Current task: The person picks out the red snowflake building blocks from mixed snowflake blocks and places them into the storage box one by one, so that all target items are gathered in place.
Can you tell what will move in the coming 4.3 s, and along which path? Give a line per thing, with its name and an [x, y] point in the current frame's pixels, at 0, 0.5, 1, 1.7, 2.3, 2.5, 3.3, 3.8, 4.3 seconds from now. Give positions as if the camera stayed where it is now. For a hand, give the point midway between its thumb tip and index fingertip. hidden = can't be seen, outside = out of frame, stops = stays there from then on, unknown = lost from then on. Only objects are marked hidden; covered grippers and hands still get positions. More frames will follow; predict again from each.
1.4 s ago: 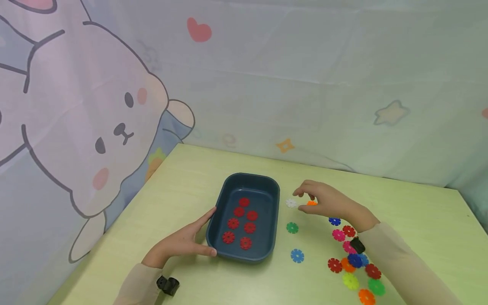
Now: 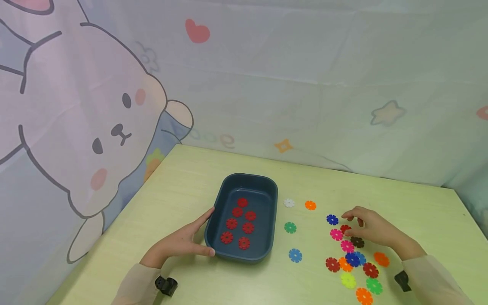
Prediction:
red snowflake block: [346, 230] [346, 230] [347, 229] [347, 228] [347, 228] [346, 227] [313, 203] [279, 197] [264, 195]
right hand: [334, 222] [335, 225] [336, 227] [336, 227] [335, 227] [334, 226] [306, 203] [275, 198] [261, 195]

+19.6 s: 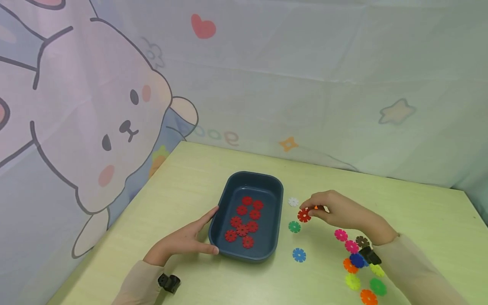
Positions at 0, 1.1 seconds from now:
red snowflake block: [304, 215] [254, 223]
right hand: [299, 210] [251, 214]

